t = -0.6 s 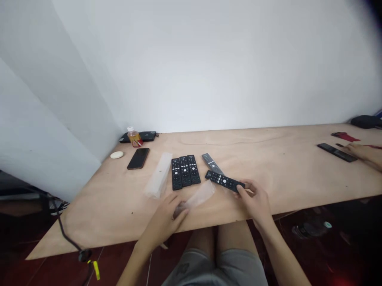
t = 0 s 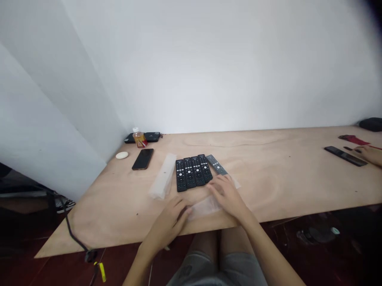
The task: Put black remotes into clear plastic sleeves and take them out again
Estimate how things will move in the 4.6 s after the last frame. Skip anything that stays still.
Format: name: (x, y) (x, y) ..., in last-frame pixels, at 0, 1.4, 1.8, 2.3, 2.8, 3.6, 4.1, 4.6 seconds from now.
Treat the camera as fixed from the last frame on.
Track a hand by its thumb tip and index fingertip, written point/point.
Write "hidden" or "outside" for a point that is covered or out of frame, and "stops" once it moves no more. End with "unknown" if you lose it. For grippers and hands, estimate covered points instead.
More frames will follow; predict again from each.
black remote control: (217, 166) (240, 190) (210, 213) (195, 204) (196, 205) (247, 197) (221, 166) (214, 167)
clear plastic sleeve: (204, 207) (166, 174) stops
clear plastic sleeve: (220, 169) (242, 191) (214, 213) (205, 202) (201, 204) (208, 202) (207, 205) (208, 208)
left hand: (189, 211)/(194, 207) (160, 175)/(158, 166) (202, 225)/(208, 207) (191, 210)/(192, 200) (190, 211)/(191, 200) (190, 212)/(191, 208) (190, 213)/(191, 209) (185, 203)/(189, 197)
right hand: (210, 184)/(209, 186) (246, 203)/(243, 199) (222, 222)/(216, 216) (228, 201)/(227, 202) (211, 201)/(207, 202) (265, 194)/(262, 192) (230, 171)/(230, 169) (230, 203)/(231, 207)

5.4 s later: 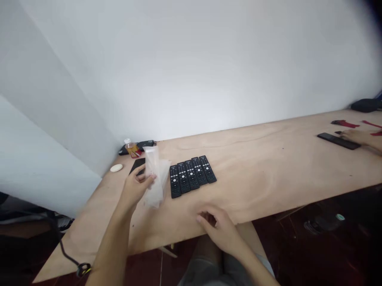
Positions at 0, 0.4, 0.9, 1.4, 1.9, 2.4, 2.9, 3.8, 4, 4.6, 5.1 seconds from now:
black remote control: (175, 181) (175, 181) (175, 181) (175, 184) (199, 212) (203, 212) (205, 211) (205, 211) (206, 213) (214, 204) (221, 207)
clear plastic sleeve: (153, 175) (159, 182) (161, 182) (158, 185) (159, 183) (159, 183) (159, 183) (159, 183) (159, 183) (172, 190) (178, 195)
left hand: (157, 175)/(149, 166) (163, 181)/(160, 170) (164, 180)/(165, 168) (166, 176)/(169, 167) (188, 219)/(190, 206) (194, 211)/(195, 209) (198, 215)/(198, 210) (195, 218)/(198, 205) (197, 218)/(200, 205) (181, 205)/(184, 205) (197, 213)/(201, 210)
right hand: (200, 217)/(197, 217) (199, 217)/(195, 218) (191, 211)/(185, 212) (175, 209)/(173, 201) (218, 216)/(214, 215) (218, 200)/(213, 203) (216, 212)/(210, 202) (216, 217)/(208, 202) (216, 218)/(207, 203) (224, 213)/(217, 198) (230, 215)/(224, 199)

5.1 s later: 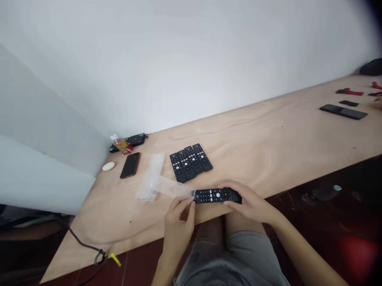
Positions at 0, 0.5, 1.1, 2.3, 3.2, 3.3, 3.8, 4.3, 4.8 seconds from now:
black remote control: (217, 195) (205, 196) (188, 201) (165, 169) stops
black remote control: (178, 168) (178, 168) (178, 168) (178, 169) (208, 194) stops
clear plastic sleeve: hidden hidden hidden (150, 177) (151, 182) (153, 182) (145, 179) (139, 187) (146, 186)
clear plastic sleeve: (171, 188) (176, 204) (193, 199) (164, 172) stops
left hand: (192, 204)/(196, 200) (207, 202)/(206, 185) (209, 203)/(208, 186) (152, 197)/(154, 186) (154, 197)/(156, 194) (150, 193)/(152, 190) (159, 194)/(160, 188) (147, 199)/(146, 192) (153, 190)/(148, 177)
right hand: (226, 202)/(219, 187) (214, 202)/(205, 187) (216, 193)/(211, 183) (179, 192)/(174, 183) (225, 202)/(217, 204) (224, 202)/(217, 204) (223, 202)/(215, 202) (222, 202)/(216, 202) (220, 200)/(219, 202)

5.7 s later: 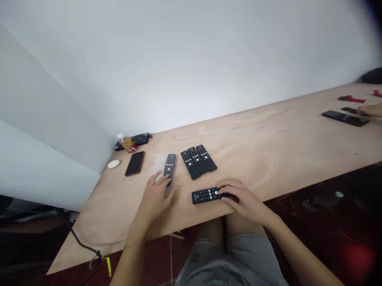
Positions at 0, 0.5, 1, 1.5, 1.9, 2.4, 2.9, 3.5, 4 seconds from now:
black remote control: (213, 194) (213, 194) (212, 195) (210, 202) (212, 199) (211, 202) (209, 203) (212, 193) (219, 195)
clear plastic sleeve: (158, 169) (158, 169) (158, 169) (158, 169) (158, 169) (158, 169) (158, 169) (156, 181) (178, 181)
left hand: (175, 188)/(174, 180) (179, 197)/(179, 181) (170, 197)/(167, 183) (204, 206)/(203, 197) (203, 203)/(204, 193) (205, 207)/(204, 197) (195, 211)/(197, 199) (153, 193)/(157, 186) (187, 200)/(190, 195)
right hand: (223, 199)/(218, 196) (223, 199)/(218, 196) (223, 200)/(218, 196) (218, 191)/(215, 196) (220, 200)/(214, 192) (220, 207)/(212, 194) (220, 209)/(212, 196) (220, 193)/(212, 190) (230, 204)/(218, 188)

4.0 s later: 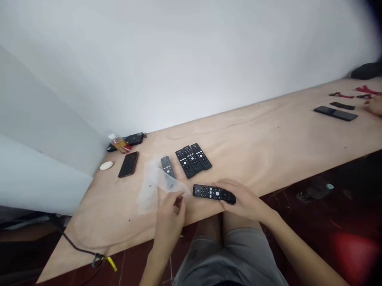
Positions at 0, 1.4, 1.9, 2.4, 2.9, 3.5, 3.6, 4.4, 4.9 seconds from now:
black remote control: (214, 193) (215, 195) (208, 193) (210, 196) (201, 198) (176, 168) stops
black remote control: (185, 163) (185, 163) (185, 163) (185, 163) (185, 163) (185, 163) (186, 166) (196, 198) (198, 200)
clear plastic sleeve: (169, 182) (189, 198) (184, 199) (217, 194) (202, 200) (177, 171) stops
left hand: (182, 199)/(185, 194) (207, 201)/(212, 183) (207, 200)/(209, 179) (211, 200)/(212, 190) (176, 190)/(178, 187) (171, 193)/(177, 179) (171, 194)/(178, 181) (182, 210)/(186, 204) (192, 204)/(193, 197)
right hand: (224, 201)/(212, 186) (225, 202)/(211, 186) (232, 190)/(224, 179) (239, 190)/(234, 184) (223, 215)/(203, 206) (183, 177)/(180, 167) (188, 183)/(185, 174) (214, 202)/(204, 199) (215, 189)/(208, 186)

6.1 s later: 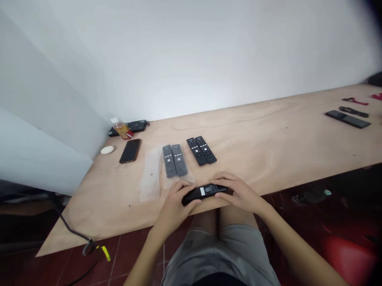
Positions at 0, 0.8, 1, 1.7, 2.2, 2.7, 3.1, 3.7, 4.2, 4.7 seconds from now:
black remote control: (205, 191) (212, 185) (213, 187) (213, 189) (211, 187) (212, 189) (210, 186) (194, 187) (212, 184) (196, 180)
clear plastic sleeve: (150, 174) (162, 180) (166, 180) (172, 181) (172, 182) (177, 188) (183, 192) (198, 187) (213, 185) (198, 184)
left hand: (197, 199)/(198, 187) (186, 190)/(186, 188) (189, 189)/(189, 186) (198, 197)/(198, 183) (200, 197)/(200, 181) (201, 198)/(203, 187) (208, 194)/(208, 174) (212, 191)/(216, 176) (199, 185)/(202, 174) (184, 180)/(187, 175)
right hand: (216, 194)/(209, 183) (221, 193)/(216, 179) (222, 194)/(217, 181) (222, 194)/(216, 180) (221, 193)/(214, 178) (222, 194)/(215, 179) (221, 189)/(216, 172) (221, 182)/(217, 169) (237, 192)/(222, 186) (201, 193)/(191, 186)

